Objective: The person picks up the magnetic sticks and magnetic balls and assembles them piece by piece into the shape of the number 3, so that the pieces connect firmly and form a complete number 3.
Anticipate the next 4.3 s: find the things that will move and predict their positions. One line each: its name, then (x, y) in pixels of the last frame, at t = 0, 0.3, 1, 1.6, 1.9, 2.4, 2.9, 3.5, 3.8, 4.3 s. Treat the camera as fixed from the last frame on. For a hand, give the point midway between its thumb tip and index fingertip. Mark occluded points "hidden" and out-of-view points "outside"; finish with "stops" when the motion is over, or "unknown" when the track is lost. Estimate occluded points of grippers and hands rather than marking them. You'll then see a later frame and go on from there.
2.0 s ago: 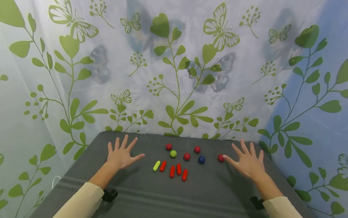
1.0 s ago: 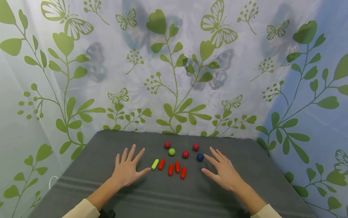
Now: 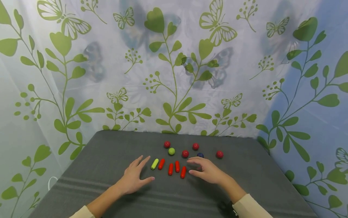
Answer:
red magnetic stick: (183, 172) (183, 172) (183, 172) (184, 175) (184, 177) (184, 185) (182, 194) (180, 199) (180, 200) (181, 202)
left hand: (154, 168) (155, 169) (162, 178) (164, 181) (166, 184) (172, 191) (176, 196) (179, 201) (180, 202) (181, 204)
right hand: (191, 168) (188, 170) (186, 171) (188, 176) (189, 179) (189, 188) (187, 198) (186, 203) (187, 204) (198, 190)

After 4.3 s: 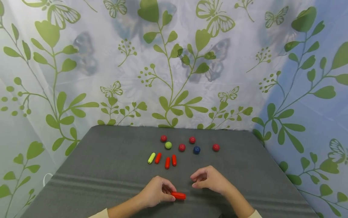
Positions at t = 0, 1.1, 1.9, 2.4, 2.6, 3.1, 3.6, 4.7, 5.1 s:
red magnetic ball: (216, 147) (216, 147) (216, 148) (216, 147) (216, 147) (213, 153) (208, 167) (195, 198) (192, 201)
right hand: (195, 184) (220, 146) (221, 147) (219, 148) (219, 148) (215, 154) (210, 168) (198, 200) (196, 203)

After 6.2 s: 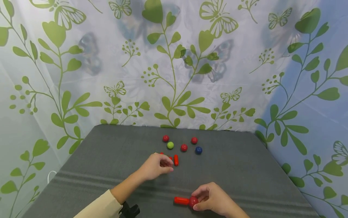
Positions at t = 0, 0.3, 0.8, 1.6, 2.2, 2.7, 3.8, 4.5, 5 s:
red magnetic ball: (166, 139) (166, 139) (166, 139) (166, 138) (166, 138) (166, 138) (161, 140) (165, 151) (169, 168)
left hand: (175, 170) (172, 152) (167, 140) (167, 137) (169, 138) (169, 139) (165, 141) (169, 152) (173, 170)

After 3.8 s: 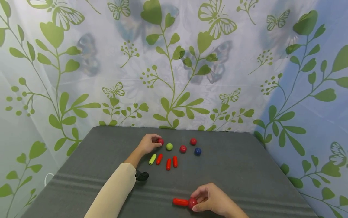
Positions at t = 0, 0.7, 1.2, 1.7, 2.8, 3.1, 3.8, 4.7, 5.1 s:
red magnetic ball: (160, 142) (164, 152) (169, 169) (168, 185) (168, 198) stops
left hand: (164, 142) (168, 153) (172, 171) (172, 187) (172, 200) (174, 200) (179, 202) stops
right hand: (195, 205) (194, 204) (194, 204) (195, 204) (194, 203) (194, 203) (194, 203) (189, 180) (188, 169)

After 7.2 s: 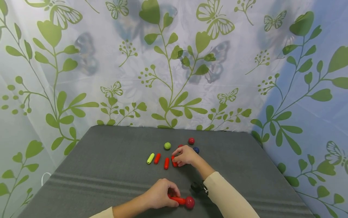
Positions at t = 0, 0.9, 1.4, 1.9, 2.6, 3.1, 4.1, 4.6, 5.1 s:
red magnetic stick: (175, 161) (174, 162) (176, 163) (182, 169) (188, 177) (189, 181) (190, 187) stops
left hand: (181, 203) (187, 203) (188, 202) (187, 202) (186, 202) (186, 202) (186, 202) (186, 202) (190, 201)
right hand: (175, 159) (174, 160) (177, 162) (183, 167) (190, 174) (191, 178) (191, 184) stops

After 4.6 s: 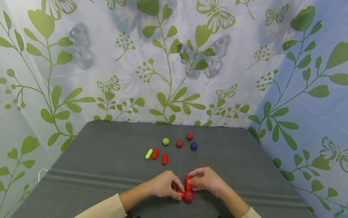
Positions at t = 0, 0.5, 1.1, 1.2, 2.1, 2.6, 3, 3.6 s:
right hand: (190, 180) (190, 180) (191, 177) (192, 176) (200, 149) (197, 146) stops

